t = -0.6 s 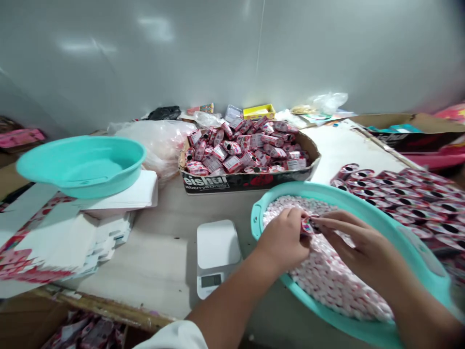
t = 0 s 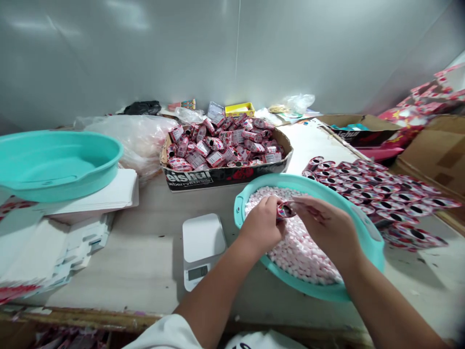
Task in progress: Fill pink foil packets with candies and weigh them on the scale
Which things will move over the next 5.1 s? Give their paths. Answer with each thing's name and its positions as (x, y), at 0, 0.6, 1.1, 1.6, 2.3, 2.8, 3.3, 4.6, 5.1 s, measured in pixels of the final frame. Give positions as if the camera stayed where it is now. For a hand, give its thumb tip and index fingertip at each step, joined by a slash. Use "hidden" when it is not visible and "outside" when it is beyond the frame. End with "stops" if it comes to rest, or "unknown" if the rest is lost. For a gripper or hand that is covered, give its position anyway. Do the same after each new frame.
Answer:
pink foil packet: (285, 210) (265, 212) (218, 217) (199, 226) (200, 227) (200, 227) (200, 227) (267, 196) (246, 192)
left hand: (281, 222)/(285, 204) (280, 225)/(267, 202) (230, 229)/(214, 209) (210, 236)/(198, 220) (240, 324)/(238, 323) (231, 311)/(234, 313) (280, 225)/(279, 206) (258, 202)/(264, 195) (242, 199)/(247, 196)
right hand: (295, 206)/(291, 201) (311, 200)/(299, 195) (297, 210)/(288, 209) (279, 191)/(272, 191) (260, 213)/(255, 203) (262, 214)/(260, 209) (267, 204)/(262, 203) (274, 193)/(275, 199) (277, 191)/(278, 195)

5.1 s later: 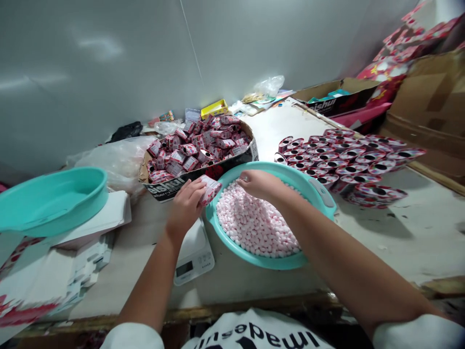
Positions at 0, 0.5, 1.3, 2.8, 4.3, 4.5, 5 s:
pink foil packet: (209, 189) (205, 191) (179, 232) stops
left hand: (205, 196)/(210, 192) (205, 198)/(200, 189) (161, 171)/(157, 171) unknown
right hand: (239, 181)/(244, 184) (240, 186)/(243, 187) (238, 195)/(237, 193) (240, 199)/(242, 198) (160, 232)/(168, 228) (161, 233)/(169, 229) (158, 226)/(168, 223)

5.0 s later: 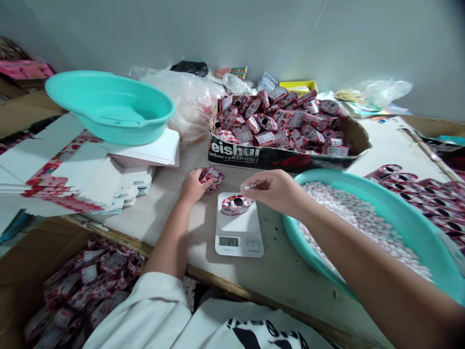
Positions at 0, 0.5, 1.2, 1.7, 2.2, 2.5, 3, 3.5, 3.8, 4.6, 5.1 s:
right hand: (241, 191)/(242, 192) (326, 206)/(336, 201) (246, 208)/(231, 210) (253, 201)/(245, 205) (252, 205)/(232, 193) (255, 204)/(248, 211) (251, 203)/(240, 205) (248, 210)/(227, 205) (271, 192)/(253, 189) unknown

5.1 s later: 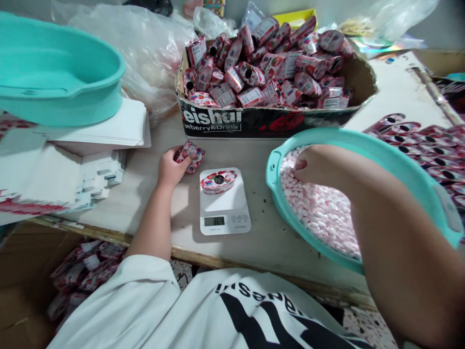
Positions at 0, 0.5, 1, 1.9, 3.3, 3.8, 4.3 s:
right hand: (304, 172)/(310, 176) (296, 175)/(299, 174) (299, 163)/(304, 165) (228, 178)/(223, 176) (288, 169)/(289, 173) unknown

